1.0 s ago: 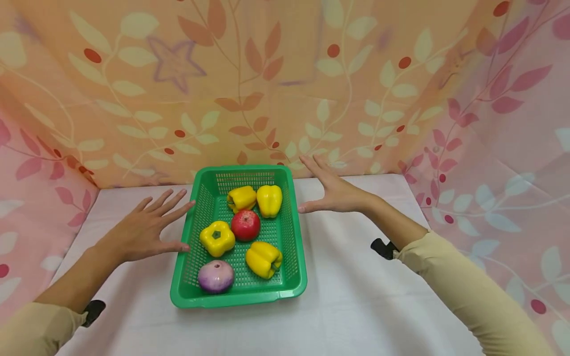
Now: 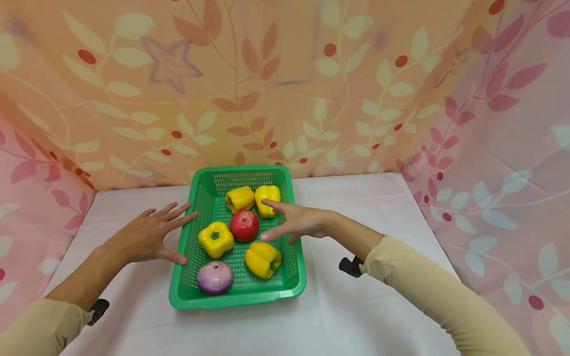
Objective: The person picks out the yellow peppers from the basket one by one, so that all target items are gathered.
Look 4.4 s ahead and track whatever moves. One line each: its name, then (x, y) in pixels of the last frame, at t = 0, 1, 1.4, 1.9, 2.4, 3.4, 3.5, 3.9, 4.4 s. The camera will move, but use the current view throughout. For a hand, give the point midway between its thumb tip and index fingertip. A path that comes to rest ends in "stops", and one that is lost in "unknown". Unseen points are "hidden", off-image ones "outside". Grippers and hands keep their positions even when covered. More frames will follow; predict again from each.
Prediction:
yellow bell pepper: (263, 260) (263, 260) (263, 260) (259, 265) (252, 271) (260, 246) (265, 237) (290, 199) (324, 182)
right hand: (259, 220) (248, 241) (245, 244) (245, 255) (240, 264) (251, 238) (258, 227) (285, 188) (322, 171)

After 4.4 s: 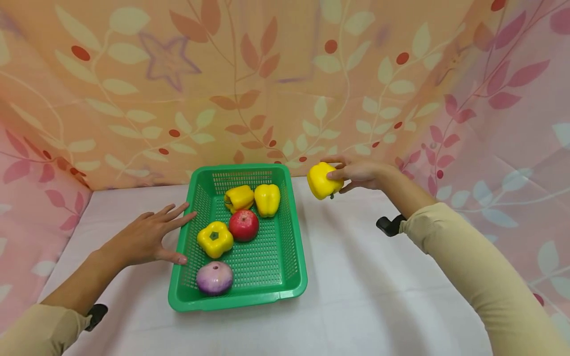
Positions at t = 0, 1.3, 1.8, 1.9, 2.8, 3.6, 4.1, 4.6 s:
yellow bell pepper: (325, 181) (373, 198) stops
right hand: (323, 170) (376, 188) (379, 188) (379, 188) (381, 186) (368, 169) (322, 156) (271, 173)

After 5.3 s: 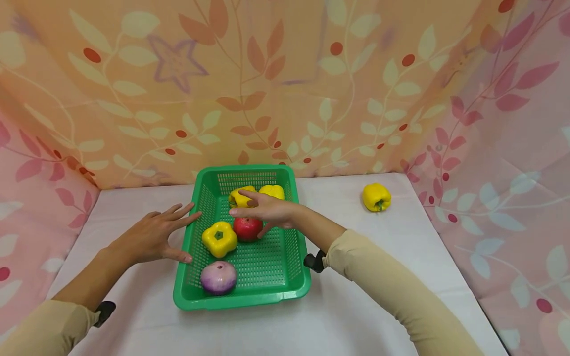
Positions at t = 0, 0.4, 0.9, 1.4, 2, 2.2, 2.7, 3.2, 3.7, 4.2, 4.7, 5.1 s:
yellow bell pepper: (219, 239) (219, 239) (219, 239) (219, 240) (218, 240) (218, 240) (216, 241) (243, 207) (305, 174) (335, 179) (344, 188) (346, 193)
right hand: (233, 202) (219, 208) (210, 216) (205, 223) (207, 233) (207, 233) (205, 235) (234, 201) (302, 164) (336, 170) (345, 177) (348, 179)

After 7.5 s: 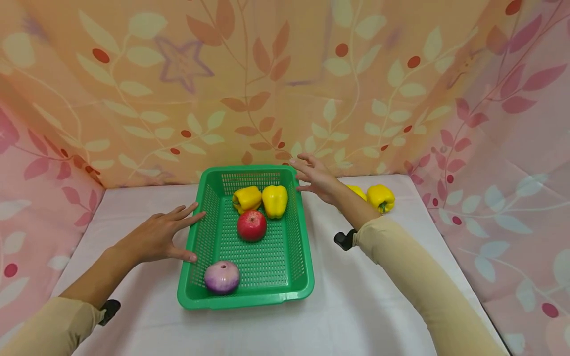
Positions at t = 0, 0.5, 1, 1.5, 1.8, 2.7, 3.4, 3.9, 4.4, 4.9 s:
yellow bell pepper: (274, 201) (274, 201) (274, 201) (275, 200) (275, 201) (267, 204) (272, 200) (278, 195) (302, 203) (350, 206)
right hand: (294, 158) (272, 173) (269, 172) (267, 176) (266, 178) (262, 193) (268, 189) (272, 183) (292, 193) (342, 196)

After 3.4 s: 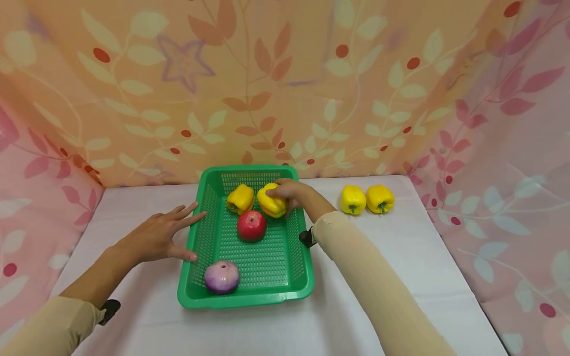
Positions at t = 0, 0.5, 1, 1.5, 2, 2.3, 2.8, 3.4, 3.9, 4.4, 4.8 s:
yellow bell pepper: (273, 200) (278, 195) (302, 203) (350, 206) (381, 214) (389, 220) (394, 225) stops
right hand: (267, 189) (272, 183) (292, 193) (342, 196) (378, 201) (388, 208) (393, 213) (394, 212) (393, 186) (339, 160) (302, 154)

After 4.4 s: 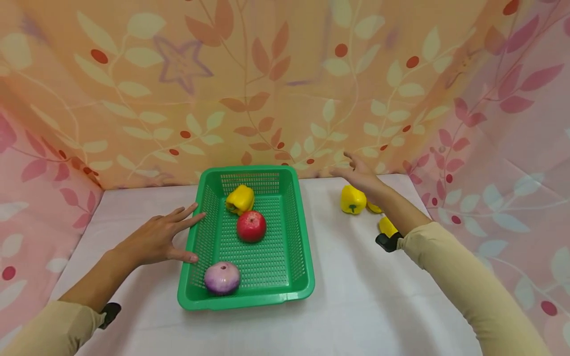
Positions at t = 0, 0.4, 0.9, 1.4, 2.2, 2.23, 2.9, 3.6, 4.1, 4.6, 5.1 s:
yellow bell pepper: (240, 200) (240, 200) (240, 200) (240, 200) (240, 200) (240, 200) (227, 207) (226, 211) (226, 212) (237, 194) (274, 193)
right hand: (338, 160) (302, 154) (267, 167) (254, 173) (238, 177) (238, 178) (226, 190) (221, 202) (222, 204) (233, 185) (272, 185)

